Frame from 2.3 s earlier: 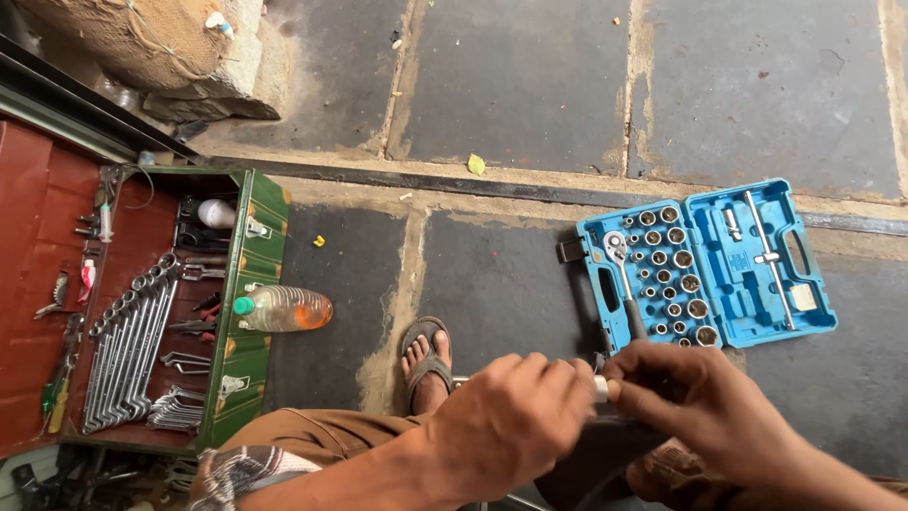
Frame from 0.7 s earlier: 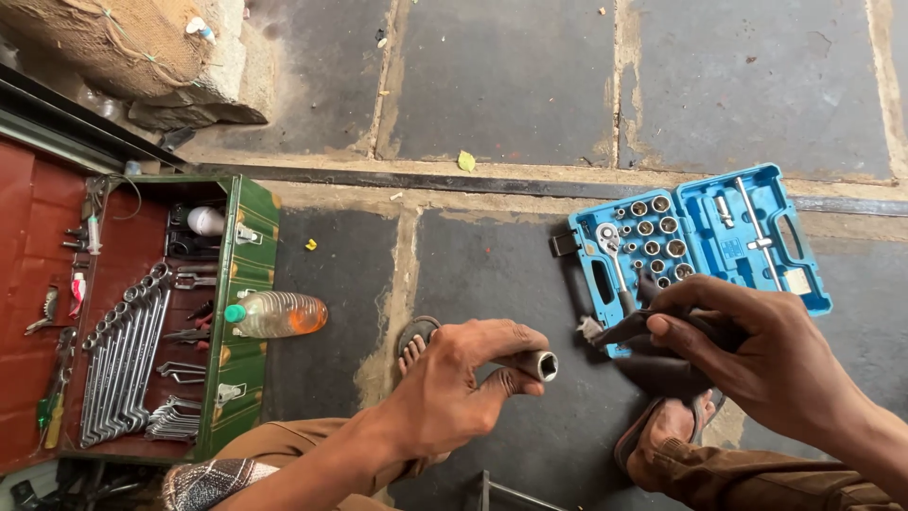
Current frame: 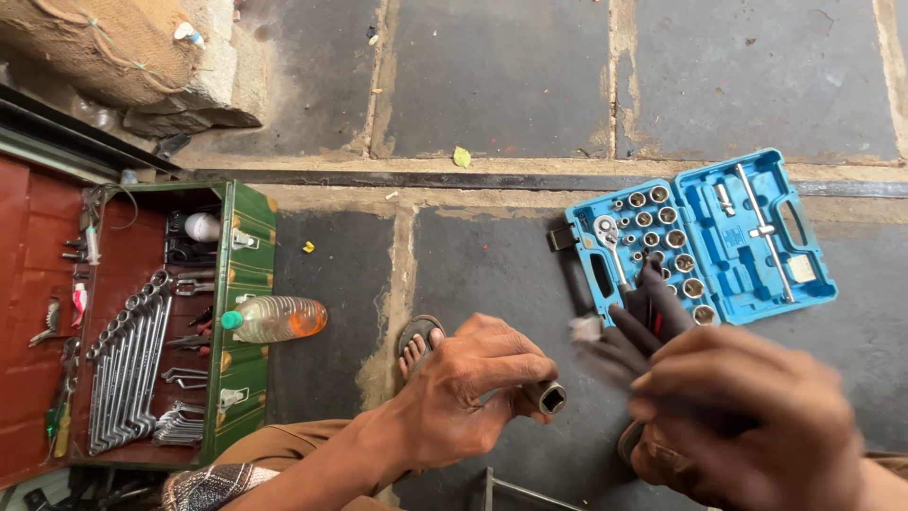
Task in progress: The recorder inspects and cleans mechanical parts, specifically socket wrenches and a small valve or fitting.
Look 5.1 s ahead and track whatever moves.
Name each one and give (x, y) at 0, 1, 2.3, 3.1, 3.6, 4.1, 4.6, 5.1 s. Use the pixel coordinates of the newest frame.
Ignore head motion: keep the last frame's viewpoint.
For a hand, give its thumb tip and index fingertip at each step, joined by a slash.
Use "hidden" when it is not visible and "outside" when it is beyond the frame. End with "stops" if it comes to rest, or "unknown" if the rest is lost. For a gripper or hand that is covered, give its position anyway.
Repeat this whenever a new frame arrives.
chrome socket extension bar: (545, 396) (528, 323) (773, 268) (749, 255) (744, 259) (751, 273) stops
dark grey cleaning cloth: (645, 341) (615, 403) hidden (489, 408) (497, 406) (561, 362) (524, 350) (528, 386)
left hand: (530, 404)/(549, 384) (529, 343)/(541, 319) unknown
right hand: (639, 407)/(652, 379) (583, 438)/(588, 420) (771, 282)/(775, 286) (753, 285)/(748, 254) (734, 285)/(744, 260) (711, 262)/(708, 252) (671, 318)/(671, 313) (652, 333)/(667, 324)

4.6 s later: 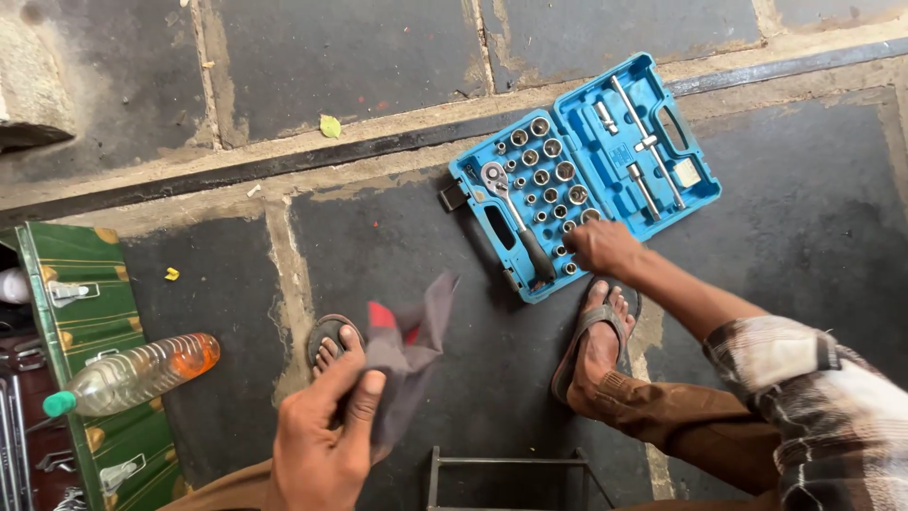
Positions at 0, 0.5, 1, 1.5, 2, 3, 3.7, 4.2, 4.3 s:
dark grey cleaning cloth: (404, 355) (416, 393) (415, 391) (476, 396) (435, 410) (426, 403) (407, 354) (429, 382) (425, 381)
small chrome socket with blue band: (501, 146) (501, 146) (501, 146) (495, 146) (487, 146) (452, 398) (453, 371) hidden hidden
left hand: (380, 385)/(380, 373) (373, 400)/(380, 370) (397, 430)/(389, 382) (428, 409)/(442, 385) (422, 398)/(409, 368) (444, 399)/(445, 395) (404, 427)/(383, 338) (410, 385)/(404, 345) (401, 376)/(403, 349)
right hand: (577, 255)/(576, 250) (564, 274)/(576, 261) (543, 183)/(544, 175) (505, 141)/(503, 137) (487, 146)/(493, 137) (481, 426)/(458, 399) (477, 379)/(469, 360) (468, 390)/(447, 370) (464, 387)/(439, 365)

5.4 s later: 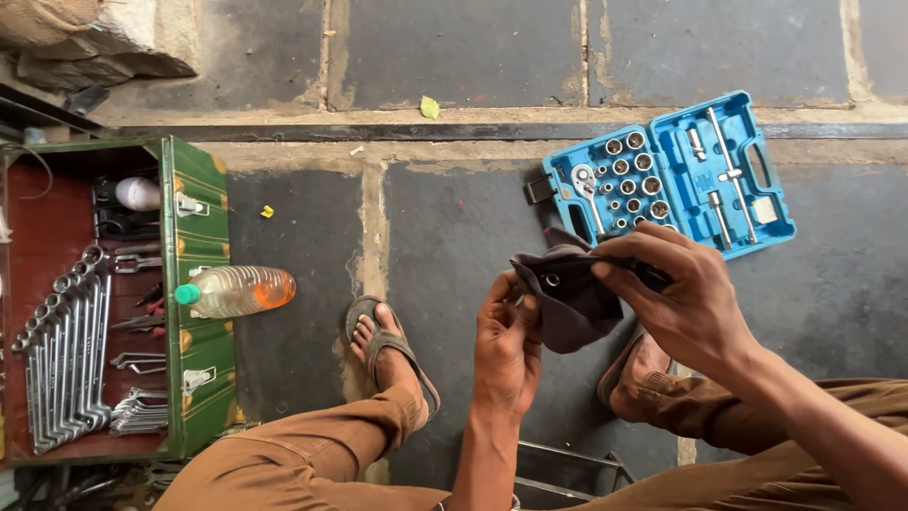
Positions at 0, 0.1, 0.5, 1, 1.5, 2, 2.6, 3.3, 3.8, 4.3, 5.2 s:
dark grey cleaning cloth: (570, 298) (570, 300) (561, 329) (548, 350) (584, 341) (563, 344) (577, 339) (556, 330) (543, 279) (558, 319) (543, 291)
small chrome socket with blue band: (552, 281) hidden hidden hidden hidden hidden hidden hidden (561, 301) (568, 311) (552, 307)
left hand: (527, 295)/(536, 277) (531, 294)/(536, 274) (543, 302)/(554, 313) (516, 293)/(546, 308) (575, 321)/(568, 296) (522, 317)/(548, 295) (552, 305)/(567, 310) (520, 314)/(531, 278) (540, 317)/(544, 282) (547, 330)/(542, 293) (536, 326)/(533, 289)
right hand: (596, 277)/(593, 260) (592, 281)/(582, 261) (570, 322)/(566, 298) (569, 330)/(567, 319) (580, 306)/(582, 305) (570, 309)/(584, 303) (576, 312)/(588, 305) (593, 324)/(573, 287) (577, 322)/(574, 287) (596, 340)/(595, 330) (634, 332)/(660, 326)

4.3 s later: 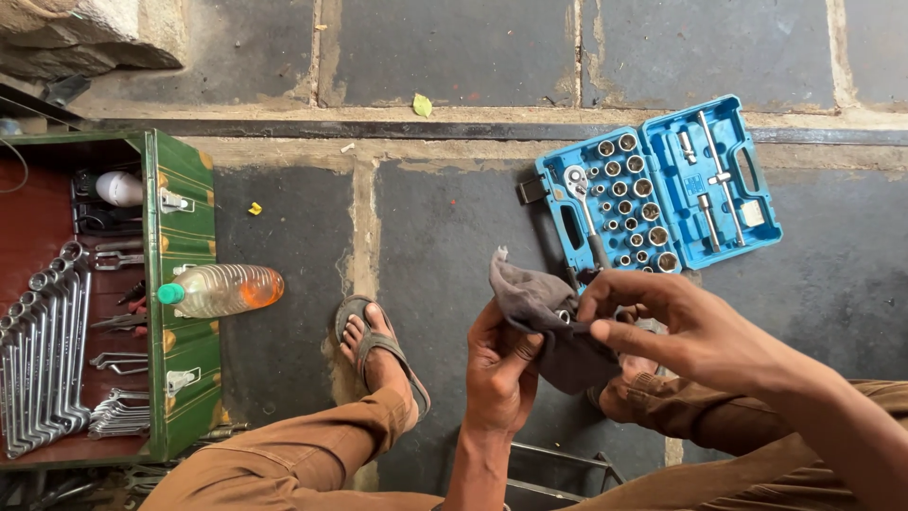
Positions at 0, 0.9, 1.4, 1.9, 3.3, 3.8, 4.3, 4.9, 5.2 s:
dark grey cleaning cloth: (553, 324) (538, 295) (532, 298) (544, 304) (543, 319) (549, 275) (538, 271) (566, 266) (541, 330)
small chrome socket with blue band: (563, 315) (547, 311) (531, 315) (525, 311) (553, 358) (526, 330) (501, 305) (518, 309) (527, 311)
left hand: (542, 334)/(537, 296) (531, 330)/(528, 292) (521, 328)/(518, 290) (525, 327)/(526, 286) (563, 373)/(553, 335) (524, 323)/(473, 277) (509, 309)/(506, 283) (525, 324)/(541, 305) (510, 309)/(528, 306)
right hand: (591, 344)/(590, 334) (630, 337)/(656, 332) unknown

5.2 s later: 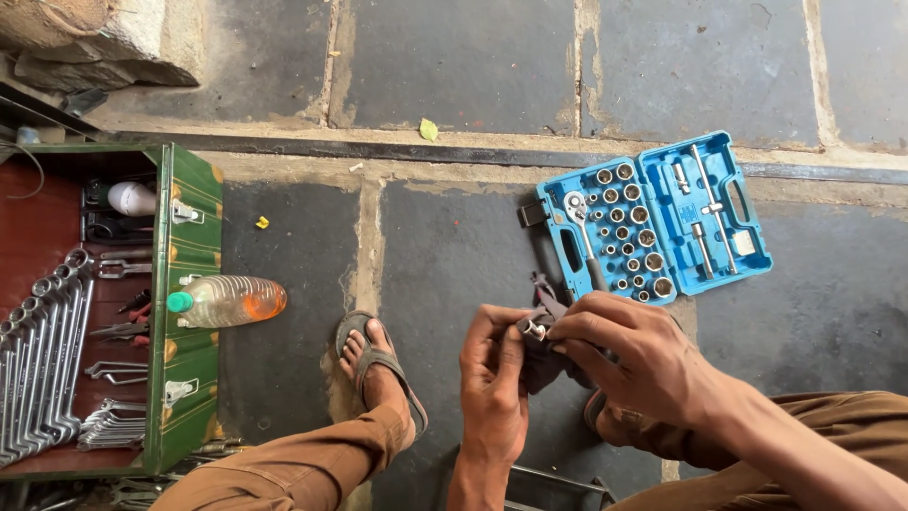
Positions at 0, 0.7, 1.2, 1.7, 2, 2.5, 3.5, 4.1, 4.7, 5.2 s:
dark grey cleaning cloth: (548, 348) (560, 321) (583, 346) (569, 338) (560, 321) (568, 349) (561, 317) (557, 317) (561, 310) (557, 338)
small chrome socket with blue band: (535, 329) (538, 335) (563, 350) (543, 338) (512, 317) (440, 306) (544, 335) (548, 340) (544, 355) (550, 352)
left hand: (518, 327)/(536, 325) (549, 347)/(545, 323) (576, 367)/(563, 336) (559, 350)/(552, 326) (528, 324)/(531, 307) (433, 308)/(444, 288) (556, 345)/(556, 321) (550, 345)/(561, 333) (523, 340)/(544, 363) (539, 347)/(552, 354)
right hand: (568, 345)/(558, 327) (601, 309)/(592, 299) (611, 290)/(605, 290) (585, 334)/(569, 314) (594, 336)/(582, 327) (618, 320)/(606, 318) (574, 350)/(564, 331) (581, 350)/(572, 336) (584, 364)/(573, 343) (579, 362)/(574, 350)

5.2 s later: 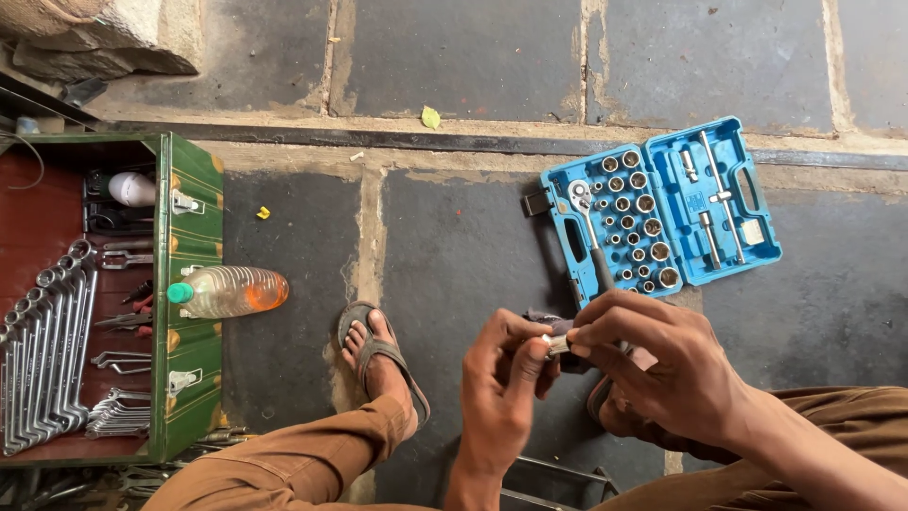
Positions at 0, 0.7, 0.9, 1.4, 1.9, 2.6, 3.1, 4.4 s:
dark grey cleaning cloth: (562, 329) (553, 319) (531, 302) (586, 374) (573, 361) (597, 400) (564, 313) (581, 387)
small chrome socket with blue band: (555, 343) (539, 334) (540, 341) (555, 358) (549, 341) (560, 361) (554, 353) (497, 351)
left hand: (543, 338)/(556, 345) (521, 321)/(533, 341) (518, 323)/(533, 347) (543, 344)/(550, 352) (528, 324)/(547, 343) (546, 352)/(551, 352) (537, 336)/(545, 347) (458, 330)/(501, 344)
right hand: (584, 354)/(579, 342) (563, 360)/(565, 334) (573, 360)/(564, 334) (583, 362)/(593, 357) (571, 354)/(581, 348) (579, 367)/(591, 369) (587, 363)/(583, 355) (589, 351)/(594, 356)

